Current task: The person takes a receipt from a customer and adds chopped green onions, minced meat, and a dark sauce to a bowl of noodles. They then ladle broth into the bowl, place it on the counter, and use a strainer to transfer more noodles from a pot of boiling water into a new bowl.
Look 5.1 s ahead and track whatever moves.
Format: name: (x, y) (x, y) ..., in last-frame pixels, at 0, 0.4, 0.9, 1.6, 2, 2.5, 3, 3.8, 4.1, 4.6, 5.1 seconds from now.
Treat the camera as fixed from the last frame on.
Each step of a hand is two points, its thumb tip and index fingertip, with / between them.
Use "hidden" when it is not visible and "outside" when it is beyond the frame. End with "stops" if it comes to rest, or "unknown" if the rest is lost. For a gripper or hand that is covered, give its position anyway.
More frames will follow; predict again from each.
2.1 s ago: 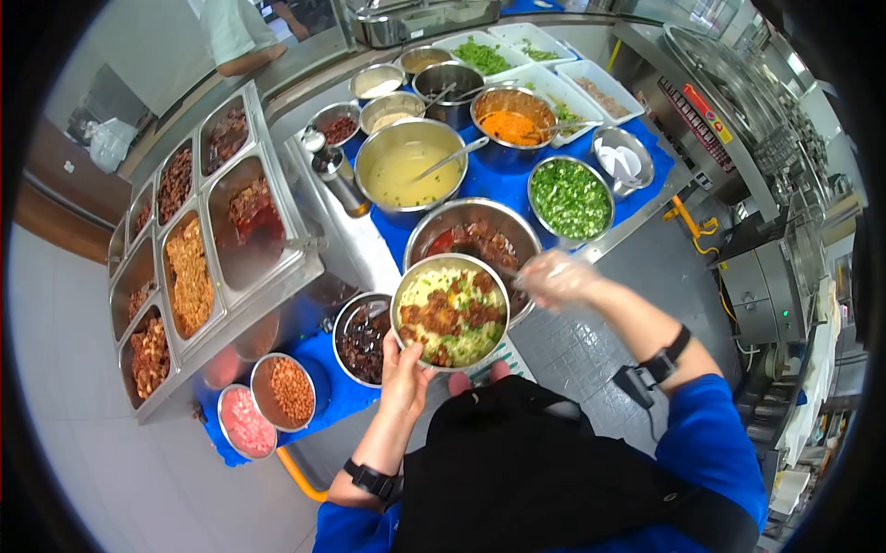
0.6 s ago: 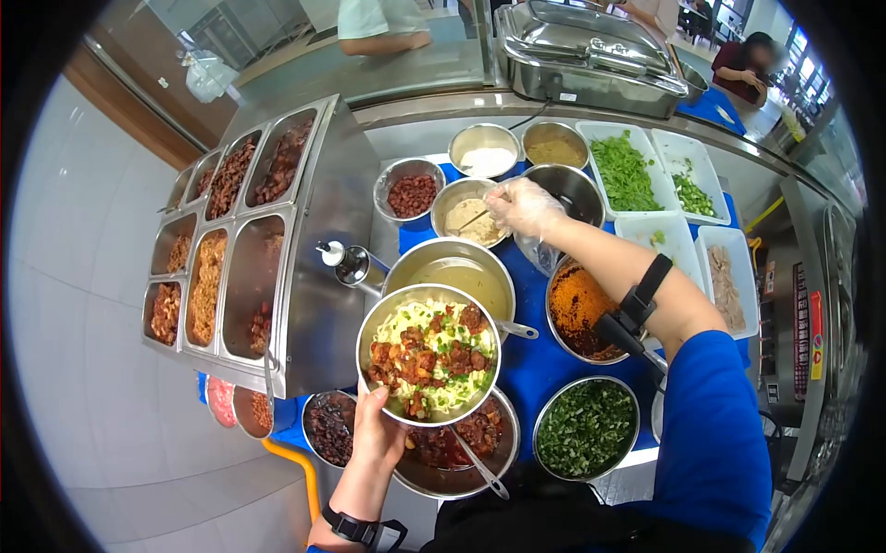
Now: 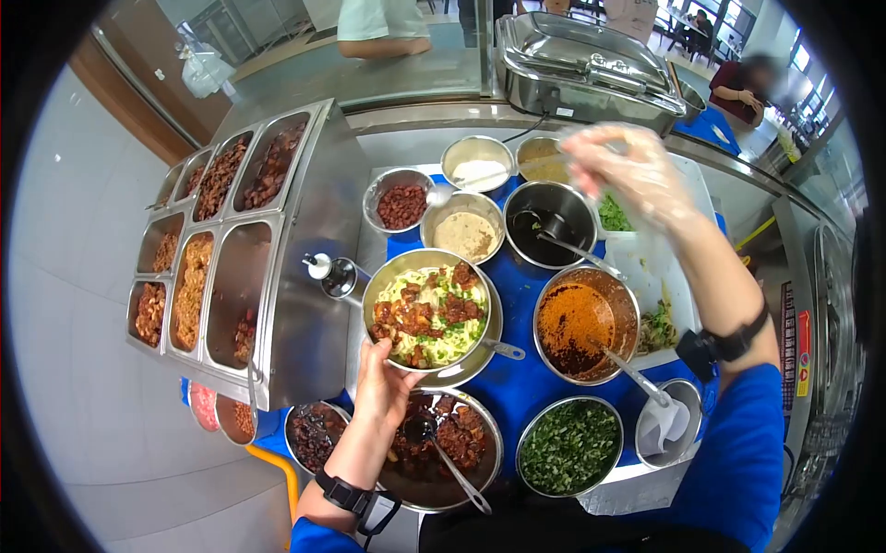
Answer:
steel bowl of yellow noodles with meat: (426, 311) (420, 313) (435, 297) (444, 302) (461, 295) (454, 334) (562, 495) hidden hidden (832, 325) (822, 279)
small long-handled seasoning spoon: (478, 181) (491, 173) (498, 150) (568, 165) (580, 140) (491, 213) (634, 387) hidden hidden hidden hidden
left hand: (387, 338)/(387, 321) (383, 343)/(381, 328) (399, 322)/(394, 309) (405, 330)/(400, 314) (422, 322)/(416, 309) (413, 377)/(404, 346) (516, 539)/(522, 476) unknown
right hand: (575, 148)/(565, 148) (505, 152)/(511, 161) (551, 124)/(549, 126) (580, 149)/(581, 154) (637, 130)/(633, 132) (516, 190)/(510, 188) (752, 370)/(745, 336) unknown

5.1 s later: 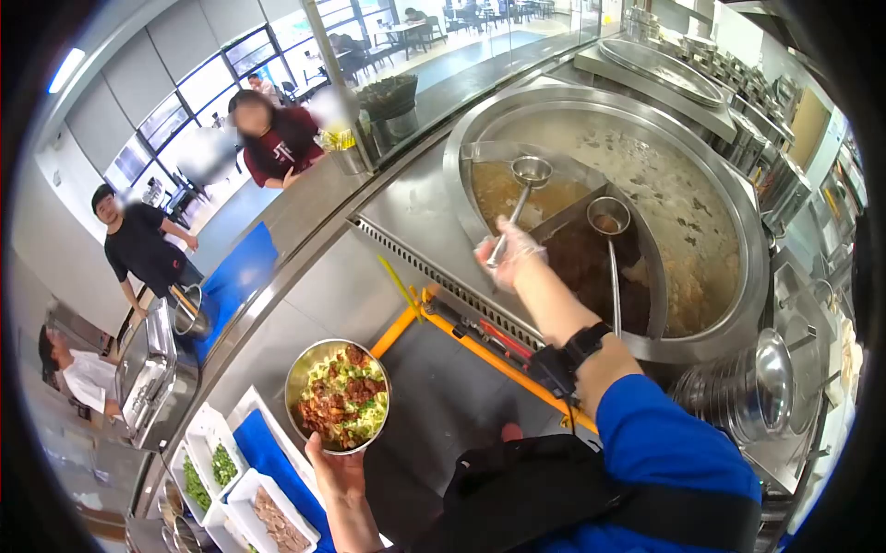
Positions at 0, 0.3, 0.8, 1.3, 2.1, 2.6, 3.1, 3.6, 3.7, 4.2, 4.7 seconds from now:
steel bowl of yellow noodles with meat: (338, 397) (377, 288) (422, 195) (464, 173) (487, 168) (469, 175) (348, 195) (308, 199) (308, 189) hidden hidden
long steel broth ladle: (515, 214) (546, 202) (557, 196) (557, 193) (567, 182) (557, 189) (527, 210) (506, 205) (508, 213) (535, 213) (535, 213)
left hand: (313, 432)/(324, 413) (346, 312)/(358, 303) (388, 198)/(398, 206) (437, 175)/(437, 182) (464, 170)/(460, 180) (444, 181)/(445, 190) (328, 207)/(333, 211) (297, 207)/(304, 209) (299, 200)/(306, 199) (365, 185)/(373, 189) (639, 323)/(635, 329)
right hand: (497, 221)/(493, 231) (564, 230)/(572, 244) (571, 229)/(580, 236) (577, 222)/(579, 240) (603, 250)/(608, 239) (615, 248)/(605, 249) (523, 247)/(521, 245) (475, 234)/(483, 240) (475, 242)/(490, 252) (508, 343)/(518, 335) (646, 516)/(647, 505)

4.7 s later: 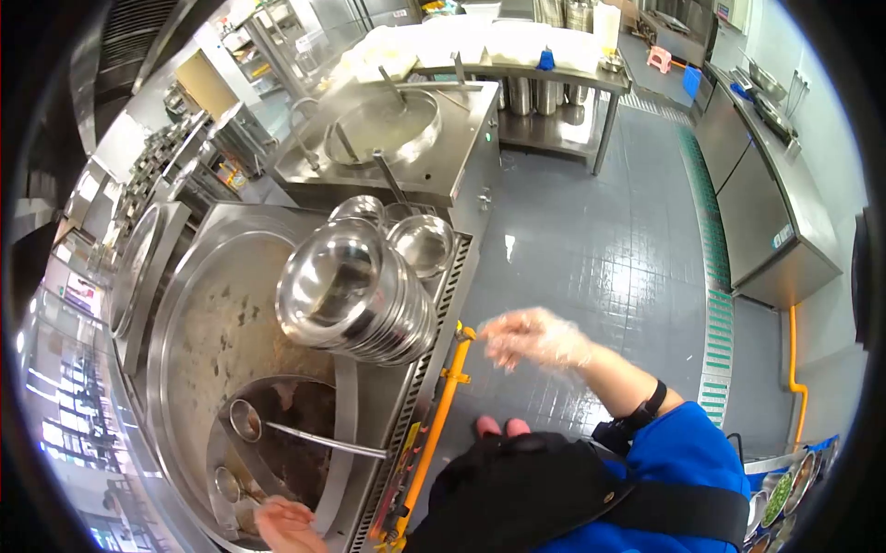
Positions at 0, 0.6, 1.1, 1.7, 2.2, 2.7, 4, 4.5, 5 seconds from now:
steel serving bowl: (421, 246) (421, 246) (413, 259) (442, 197) (472, 158) (442, 128) (420, 115) stops
perforated steel noodle strainer: (390, 116) (390, 116) (390, 116) (390, 116) (397, 113) (405, 108) (380, 81) (401, 109) (407, 109)
left hand: (258, 511)/(270, 500) (485, 274)/(485, 266) (424, 277)/(421, 295) (467, 214)/(450, 226) (505, 162)/(492, 178) (463, 135)/(449, 148) (424, 123)/(411, 137) stops
right hand: (494, 343)/(483, 337) (572, 178)/(568, 185) (525, 113)/(523, 121) (405, 90)/(403, 91) (392, 82)/(393, 79) (426, 77)/(430, 74) (431, 64)/(436, 69) (431, 91)/(434, 98) (433, 94)/(437, 97)

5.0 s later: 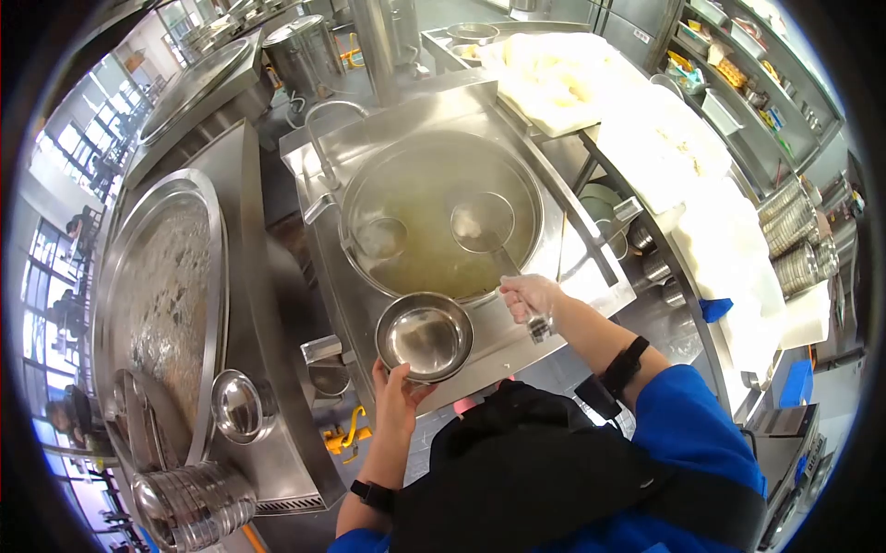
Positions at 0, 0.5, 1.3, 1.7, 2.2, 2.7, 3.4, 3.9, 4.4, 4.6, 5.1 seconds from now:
steel serving bowl: (424, 337) (448, 286) (452, 309) (446, 297) (443, 311) (475, 365) (464, 516) outside outside outside outside
perforated steel noodle strainer: (483, 224) (465, 122) (463, 132) (466, 150) (606, 137) (592, 182) hidden hidden hidden hidden hidden
portion of flat white noodles: (468, 224) (462, 253) (449, 321) (446, 302) (446, 316) (477, 359) (467, 514) outside outside outside outside
left hand: (404, 367)/(385, 351) (416, 311)/(405, 300) (412, 336)/(407, 314) (412, 333)/(403, 310) (423, 352)/(407, 327) (475, 404)/(459, 389) (484, 545)/(455, 537) outside outside outside outside
right hand: (506, 281)/(507, 292) (543, 289)/(537, 301) (538, 285)/(535, 291) (540, 323)/(539, 336) (657, 112)/(654, 106) (599, 180)/(583, 172) (554, 240)/(549, 241) (446, 519)/(434, 508) outside outside outside

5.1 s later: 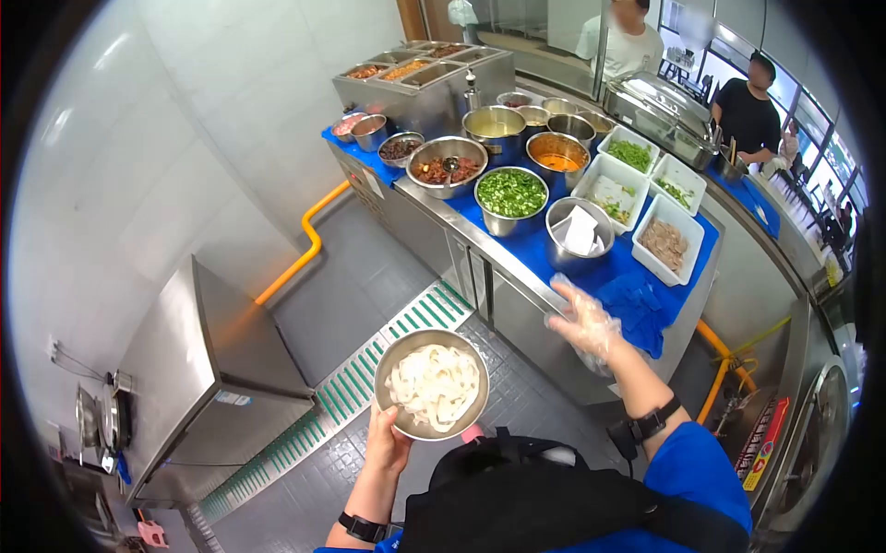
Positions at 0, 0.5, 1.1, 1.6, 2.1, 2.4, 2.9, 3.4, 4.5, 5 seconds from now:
steel serving bowl: (432, 384) (414, 260) (407, 189) (449, 163) (465, 154) (458, 153) (428, 161) (396, 177) (353, 179) (353, 183)
portion of flat white noodles: (433, 384) (417, 261) (409, 190) (446, 164) (456, 155) (457, 156) (428, 165) (398, 179) (354, 181) (354, 185)
handful of chopped green onions: hidden hidden (504, 184) (460, 131) (443, 133) (456, 157) (427, 165) (395, 180) (352, 182) (352, 185)
left hand: (395, 409)/(392, 381) (382, 270)/(390, 268) (381, 191)/(381, 196) (423, 162)/(425, 163) (438, 154)/(441, 155) (430, 151)/(434, 153) (399, 160)/(409, 166) (368, 176)/(381, 186) (326, 178)/(340, 182) (325, 182)/(339, 185)
right hand: (551, 322)/(557, 284) (498, 186)/(497, 172) (501, 187)/(501, 184) (456, 136)/(453, 129) (453, 139)/(444, 122) (482, 132)/(476, 114) (517, 172)/(508, 161) (499, 178)/(503, 159) (438, 173)/(449, 169) (433, 184)/(445, 177)

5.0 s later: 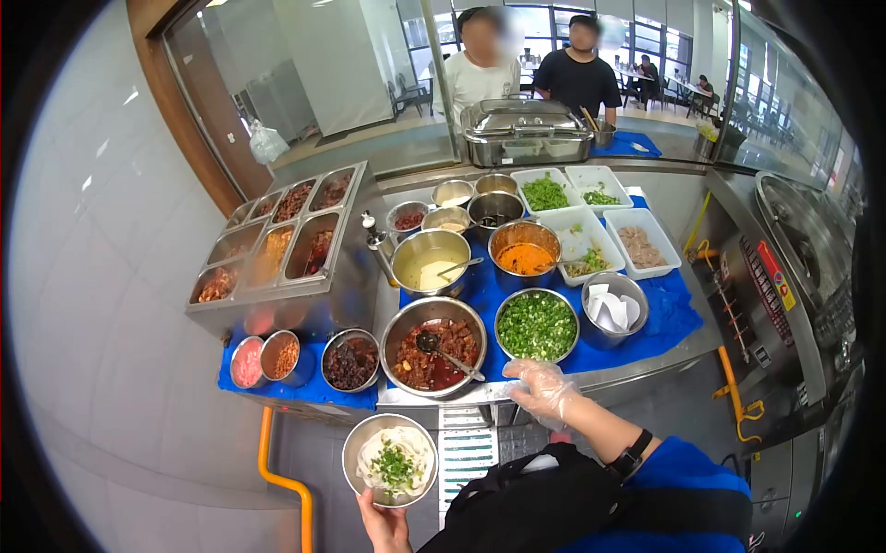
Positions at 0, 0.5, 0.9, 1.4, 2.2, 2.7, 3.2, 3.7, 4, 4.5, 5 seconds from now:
steel serving bowl: (389, 460) (399, 451) (394, 434) (401, 398) (366, 431) (327, 410) (328, 397) (337, 391) (339, 389) (339, 397) (341, 405)
short steel meat ladle: (451, 358) (451, 358) (451, 358) (451, 358) (451, 358) (439, 348) (433, 342) (450, 345) (448, 345) (447, 342) (436, 342)
portion of flat white noodles: (393, 462) (404, 452) (400, 435) (408, 400) (372, 431) (331, 411) (332, 400) (343, 393) (345, 391) (344, 399) (345, 405)
handful of chopped green onions: (392, 465) (403, 455) (397, 438) (407, 403) (369, 434) (328, 413) (329, 402) (340, 395) (342, 394) (341, 402) (341, 409)
left hand: (362, 491)/(369, 475) (368, 481)/(379, 465) (365, 466)/(377, 450) (378, 429)/(387, 413) (354, 459)/(356, 448) (305, 429)/(313, 423) (304, 418)/(316, 409) (311, 412)/(325, 403) (312, 411)/(324, 400) (314, 417)/(326, 408) (317, 427)/(326, 420)
right hand: (513, 393)/(508, 372) (518, 387)/(513, 369) (513, 354)/(507, 342) (539, 320)/(534, 313) (492, 339)/(487, 331) (462, 369)/(455, 351) (444, 353)/(450, 362) (469, 352)/(470, 349) (468, 350)/(471, 351) (468, 351)/(463, 344) (461, 351)/(457, 345)

